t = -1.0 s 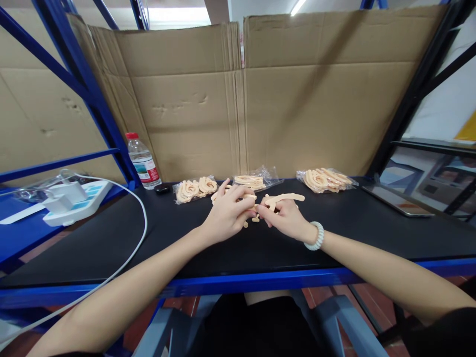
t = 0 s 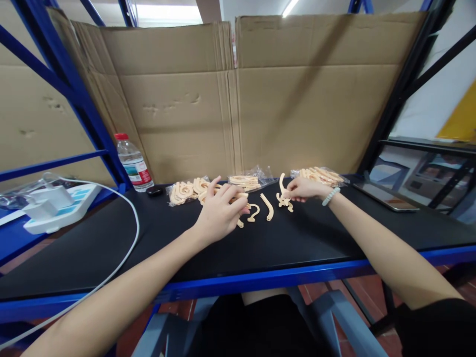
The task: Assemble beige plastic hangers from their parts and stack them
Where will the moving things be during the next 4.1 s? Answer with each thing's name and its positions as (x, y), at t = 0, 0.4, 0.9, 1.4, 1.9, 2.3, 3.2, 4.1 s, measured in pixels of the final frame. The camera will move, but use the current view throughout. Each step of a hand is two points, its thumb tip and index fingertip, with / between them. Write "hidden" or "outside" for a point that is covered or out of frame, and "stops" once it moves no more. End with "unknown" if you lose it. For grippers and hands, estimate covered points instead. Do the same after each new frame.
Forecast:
beige curved hanger arm: hidden hidden hidden (265, 194) (263, 189) (273, 184) (275, 187) (269, 195)
beige curved hanger arm: (242, 195) (225, 197) (226, 193) (228, 188) (222, 187) (224, 187) (229, 195) (222, 194)
left hand: (246, 207)/(244, 208) (247, 209)/(245, 212) (249, 208)/(251, 211) (237, 192)/(231, 171) (238, 188)/(229, 183) (241, 192)/(231, 186) (243, 197)/(235, 195) (235, 190)/(226, 189)
right hand: (283, 200)/(293, 200) (286, 206)/(285, 201) (249, 211)/(250, 211) (266, 184)/(267, 187) (263, 192)/(260, 174) (258, 201)/(259, 204) (266, 207)/(260, 217) (268, 204)/(268, 208)

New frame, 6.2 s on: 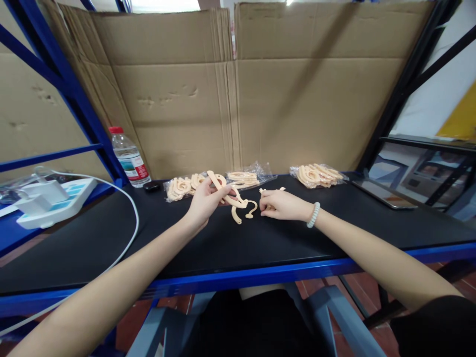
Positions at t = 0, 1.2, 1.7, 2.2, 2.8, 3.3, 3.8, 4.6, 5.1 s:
beige hanger clip piece: (233, 189) hidden (256, 182) (249, 191) (270, 201) (272, 216) (275, 218) (284, 175) (279, 185)
beige curved hanger arm: (222, 189) (248, 194) (246, 186) (239, 186) (245, 193) (237, 200) (203, 249) (217, 222) (226, 215)
beige hanger hook: hidden (248, 212) (247, 210) (249, 209) (250, 244) (228, 260) (203, 282) (220, 265) (250, 247)
left hand: (234, 186)/(225, 186) (250, 204)/(246, 197) (246, 197)/(242, 185) (241, 195)/(240, 184) (243, 204)/(246, 190) (247, 210)/(246, 205) (241, 215)/(245, 215) (236, 192)/(234, 200) (232, 189)/(232, 196)
right hand: (263, 213)/(264, 214) (250, 194)/(257, 201) (253, 192)/(256, 185) (253, 203)/(249, 184) (259, 185)/(260, 191) (252, 206)/(253, 217) (255, 215)/(259, 222) (281, 175)/(279, 175) (284, 179)/(283, 180)

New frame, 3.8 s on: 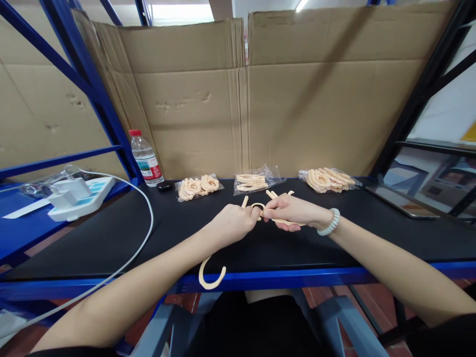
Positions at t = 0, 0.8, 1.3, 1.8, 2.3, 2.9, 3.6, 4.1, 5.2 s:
beige hanger clip piece: (284, 221) (294, 179) (289, 188) (295, 194) hidden hidden (297, 195) stops
beige curved hanger arm: (212, 248) (227, 222) (235, 216) (239, 209) (237, 195) (231, 195) (228, 193) (231, 194) (238, 211)
beige hanger hook: (212, 281) (229, 265) (258, 249) (273, 231) (266, 206) (275, 188) hidden hidden (261, 210)
left hand: (250, 217)/(254, 217) (245, 194)/(243, 202) (242, 191)/(241, 198) (239, 182)/(234, 188) (232, 180)/(222, 174) (257, 208)/(254, 206) (249, 214)/(252, 221) (251, 207)/(251, 203) (236, 209)/(240, 214)
right hand: (264, 217)/(268, 224) (291, 178)/(288, 178) (294, 183)/(293, 183) (296, 188)/(290, 190) (262, 210)/(263, 212) (264, 210)/(263, 212) (264, 207)/(269, 216) (282, 195)/(275, 194) (263, 212)/(256, 207)

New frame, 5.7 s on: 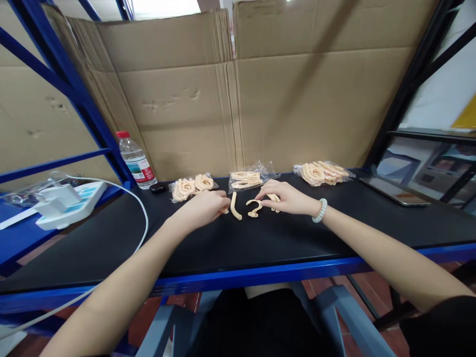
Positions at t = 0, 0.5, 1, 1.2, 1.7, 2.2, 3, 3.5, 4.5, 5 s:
beige curved hanger arm: (234, 206) (237, 209) (240, 199) (237, 196) (233, 196) (235, 199) stops
black smartphone: (393, 190) (393, 190) (393, 190) (393, 190) (393, 190) (393, 190) (389, 187) (385, 182) (389, 173) (388, 175)
left hand: (220, 207)/(222, 212) (247, 222)/(241, 208) (244, 217)/(242, 212) (243, 212)/(239, 207) (240, 210)/(236, 205) (243, 214)/(239, 206) (241, 206)/(236, 202) stops
right hand: (261, 203)/(257, 203) (272, 191)/(270, 188) (278, 196)/(278, 189) (285, 195)/(282, 187) (290, 209)/(280, 187) (291, 206)/(281, 198) (374, 183)/(388, 180) (375, 185)/(394, 177) (377, 180)/(403, 165) (378, 182)/(400, 169)

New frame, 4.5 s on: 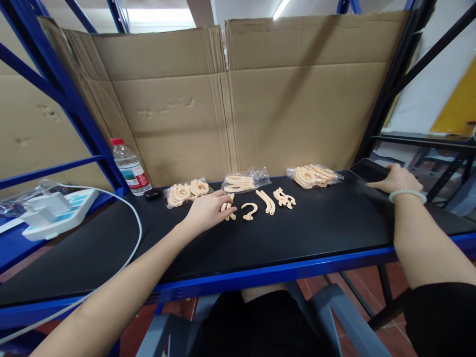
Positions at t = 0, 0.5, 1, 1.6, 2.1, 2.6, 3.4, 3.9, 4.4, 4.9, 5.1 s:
black smartphone: (373, 175) (372, 177) (371, 177) (371, 180) (372, 184) (373, 190) stops
folded beige plastic hanger: hidden hidden hidden hidden hidden hidden (243, 180) (244, 179) (243, 181) (266, 165) (269, 159)
left hand: (234, 208)/(230, 205) (235, 207)/(230, 205) (235, 207)/(230, 205) (234, 207)/(229, 205) (234, 206)/(230, 205) (233, 205)/(229, 203) (228, 189)/(234, 182) (229, 191)/(235, 185) (231, 192)/(236, 189) (231, 191)/(237, 187) (233, 177)/(235, 171)
right hand: (363, 182)/(385, 167) (364, 183)/(383, 171) (363, 183)/(383, 172) (365, 186)/(380, 176) unknown

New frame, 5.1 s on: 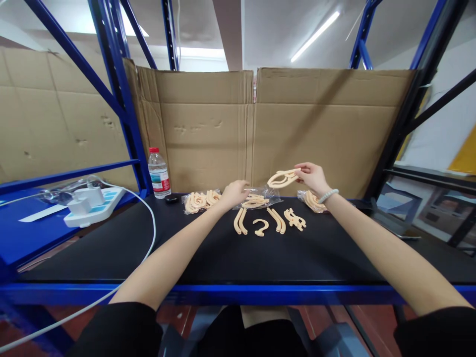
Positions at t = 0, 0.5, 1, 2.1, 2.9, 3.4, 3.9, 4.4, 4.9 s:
folded beige plastic hanger: (283, 178) (258, 217) (250, 213) (265, 220) (264, 219) (263, 219) (232, 211) (247, 212) (247, 245)
beige hanger clip piece: hidden hidden (266, 213) (280, 209) (276, 216) (276, 215) (314, 180) (294, 211) hidden
left hand: (249, 192)/(250, 187) (264, 227)/(259, 220) (250, 207)/(240, 185) (263, 228)/(259, 226) (263, 231)/(260, 230) (262, 224)/(263, 227) (255, 218)/(254, 221) (257, 220)/(251, 220) (242, 212)/(250, 207)
right hand: (293, 172)/(293, 169) (272, 207)/(267, 195) (276, 216)/(278, 221) (271, 218)/(279, 218) (266, 224)/(272, 233) (264, 222)/(276, 235) (306, 180)/(306, 193) (294, 215)/(296, 214) (278, 214)/(270, 213)

